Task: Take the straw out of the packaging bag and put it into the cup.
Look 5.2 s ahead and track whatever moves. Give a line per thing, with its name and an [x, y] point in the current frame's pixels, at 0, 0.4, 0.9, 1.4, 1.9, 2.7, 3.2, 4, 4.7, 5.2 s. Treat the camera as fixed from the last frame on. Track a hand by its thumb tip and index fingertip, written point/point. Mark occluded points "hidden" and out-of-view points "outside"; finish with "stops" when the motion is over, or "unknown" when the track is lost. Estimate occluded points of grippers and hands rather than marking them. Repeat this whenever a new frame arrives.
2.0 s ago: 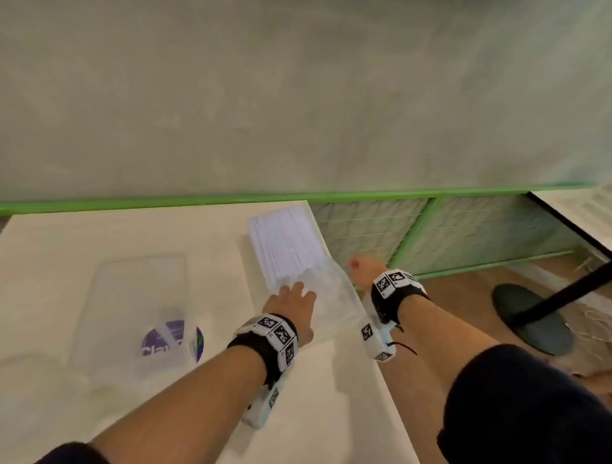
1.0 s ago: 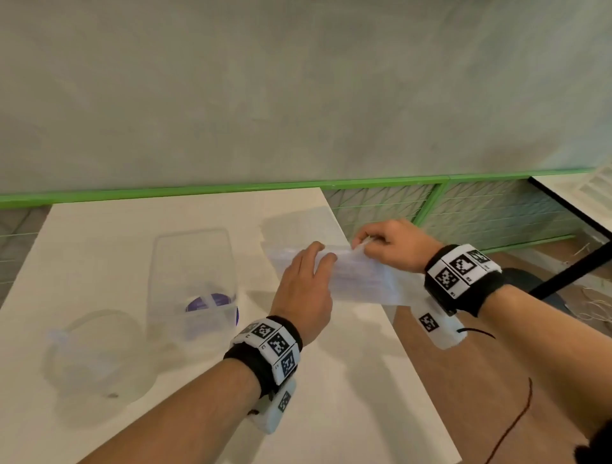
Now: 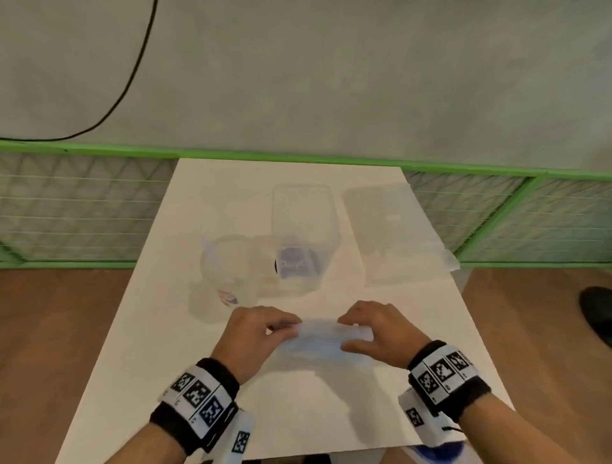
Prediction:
clear plastic bag of wrapped straws: [320, 340] [341, 345] [348, 327] [340, 334] [342, 332] [339, 331] [341, 333] [318, 319] [294, 327] [293, 320]
left hand: [297, 332]/[301, 324] [304, 331]/[306, 321] [283, 306]/[293, 291] [284, 301]/[291, 287] [290, 330]/[289, 327] [293, 309]/[300, 303] [273, 323]/[272, 316] [243, 337]/[241, 331] [227, 327]/[229, 327] [206, 313]/[205, 312]
right hand: [342, 343]/[338, 328] [365, 331]/[361, 325] [395, 321]/[395, 312] [406, 322]/[408, 315] [419, 314]/[418, 312] [392, 320]/[387, 320] [429, 301]/[423, 297] [398, 302]/[397, 290] [301, 314]/[302, 320] [386, 296]/[385, 291]

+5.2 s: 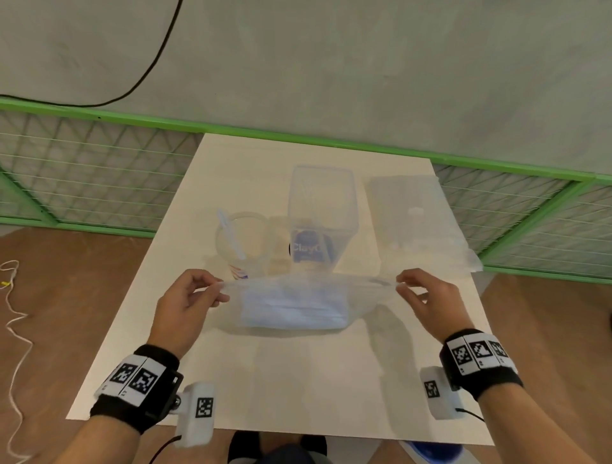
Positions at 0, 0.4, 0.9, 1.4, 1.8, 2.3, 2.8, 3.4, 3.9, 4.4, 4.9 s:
clear plastic bag of wrapped straws: [301, 302] [302, 311] [306, 314] [305, 321] [307, 321] [319, 332] [321, 327] [316, 327] [311, 326] [307, 323] [300, 328]
left hand: [216, 286]/[216, 284] [259, 296]/[260, 295] [246, 324]/[258, 310] [256, 324]/[270, 277] [245, 334]/[266, 282] [259, 336]/[274, 280] [256, 331]/[278, 272] [244, 341]/[277, 293] [236, 340]/[263, 280] [231, 344]/[256, 281] [227, 345]/[251, 283]
right hand: [399, 289]/[398, 284] [364, 294]/[366, 295] [381, 313]/[354, 290] [356, 333]/[346, 283] [389, 330]/[361, 292] [394, 336]/[369, 287] [396, 329]/[373, 282] [381, 335]/[365, 294] [372, 335]/[358, 304] [283, 377]/[274, 341] [287, 393]/[280, 378]

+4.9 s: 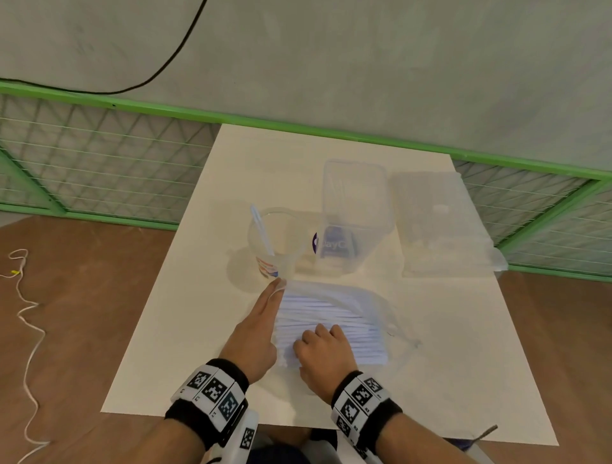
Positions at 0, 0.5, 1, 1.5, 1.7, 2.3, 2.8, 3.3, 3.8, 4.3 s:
clear plastic bag of wrapped straws: [333, 325] [336, 325] [334, 324] [313, 323] [310, 322] [312, 328] [316, 327] [308, 333] [320, 324] [322, 325]
bunch of wrapped straws: hidden hidden hidden [347, 314] [336, 332] [347, 281] [293, 175] [270, 231] stops
left hand: [262, 342]/[285, 281] [264, 344]/[284, 282] [261, 344]/[284, 282] [253, 332]/[274, 269] [253, 333]/[276, 272] [251, 339]/[272, 277] [250, 343]/[271, 279] [254, 340]/[277, 277] [255, 345]/[276, 282] [252, 348]/[274, 284]
right hand: [319, 389]/[313, 375] [320, 386]/[315, 371] [307, 361]/[307, 349] [324, 298]/[323, 317] [317, 332]/[326, 345] [326, 288]/[332, 293] [269, 177]/[289, 168] [303, 287]/[285, 284] [320, 390]/[307, 368] [323, 392]/[316, 381]

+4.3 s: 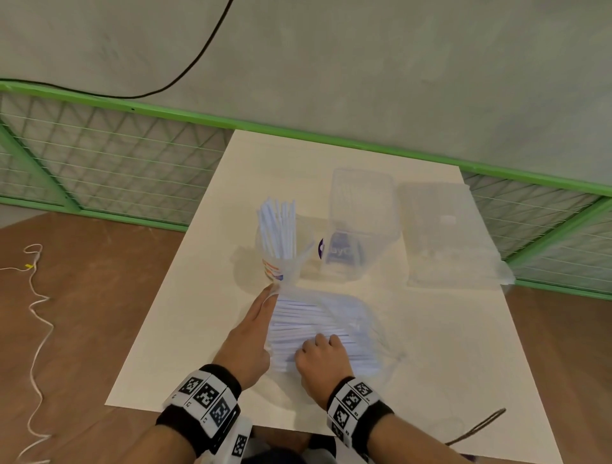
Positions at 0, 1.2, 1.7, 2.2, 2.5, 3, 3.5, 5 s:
clear plastic bag of wrapped straws: [325, 330] [316, 328] [314, 328] [319, 332] [319, 332] [308, 339] [330, 320] [316, 359]
bunch of wrapped straws: hidden [336, 349] [334, 350] [329, 155] [306, 187] hidden hidden hidden
single wrapped straw: hidden hidden hidden [230, 300] [230, 300] [230, 300] [234, 335] [207, 236]
left hand: [256, 349]/[279, 286] [256, 343]/[277, 282] [257, 343]/[278, 281] [257, 343]/[278, 278] [260, 337]/[282, 278] [258, 348]/[283, 290] [264, 383]/[279, 343] [252, 379]/[266, 325]
right hand: [323, 397]/[317, 386] [314, 348]/[315, 359] [320, 346]/[340, 363] [308, 158]/[311, 162] [285, 187]/[302, 186] [264, 228]/[246, 218] [237, 313]/[229, 311] [200, 229]/[198, 229]

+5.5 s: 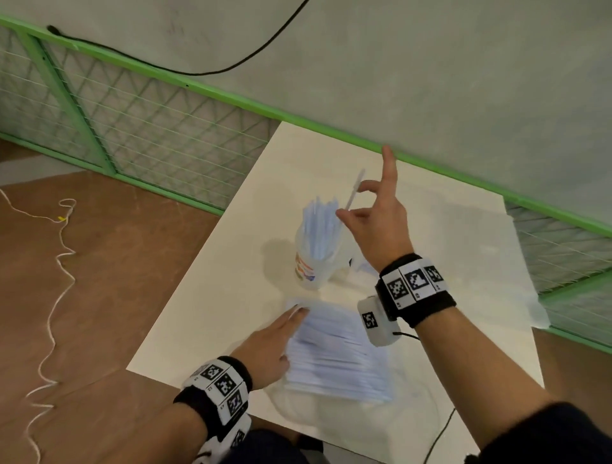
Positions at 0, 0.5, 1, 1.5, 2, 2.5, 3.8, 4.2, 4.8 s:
clear plastic bag of wrapped straws: [339, 356] [344, 344] [353, 349] [354, 334] [325, 317] [324, 319] [337, 318] [335, 327] [334, 330]
bunch of wrapped straws: hidden hidden hidden hidden [330, 338] [362, 337] hidden hidden hidden
left hand: [285, 356]/[309, 305] [290, 345]/[325, 295] [283, 347]/[323, 296] [282, 339]/[319, 285] [258, 333]/[288, 276] [261, 332]/[290, 275] [264, 337]/[298, 280] [272, 342]/[303, 284] [266, 342]/[299, 284]
right hand: [343, 210]/[387, 149] [337, 345]/[319, 332] [330, 410]/[327, 387] [345, 396]/[336, 376] [317, 339]/[320, 332] [340, 342]/[353, 355] [313, 342]/[300, 328] [319, 389]/[314, 366] [322, 398]/[322, 376]

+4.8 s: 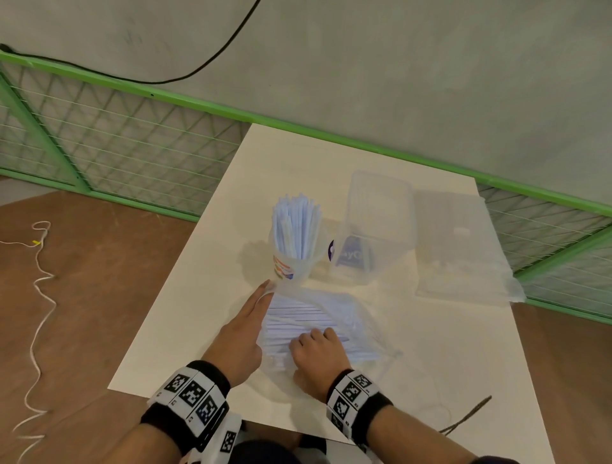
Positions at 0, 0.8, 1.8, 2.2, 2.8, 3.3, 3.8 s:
clear plastic bag of wrapped straws: [316, 325] [306, 325] [312, 326] [290, 343] [313, 324] [313, 318] [308, 328]
bunch of wrapped straws: hidden hidden hidden hidden hidden [298, 338] [334, 295]
right hand: [311, 393]/[308, 372] [316, 339]/[326, 351] [299, 174]/[342, 130] [283, 311]/[269, 313] [310, 389]/[303, 370] [286, 340]/[297, 337] [315, 288]/[317, 296]

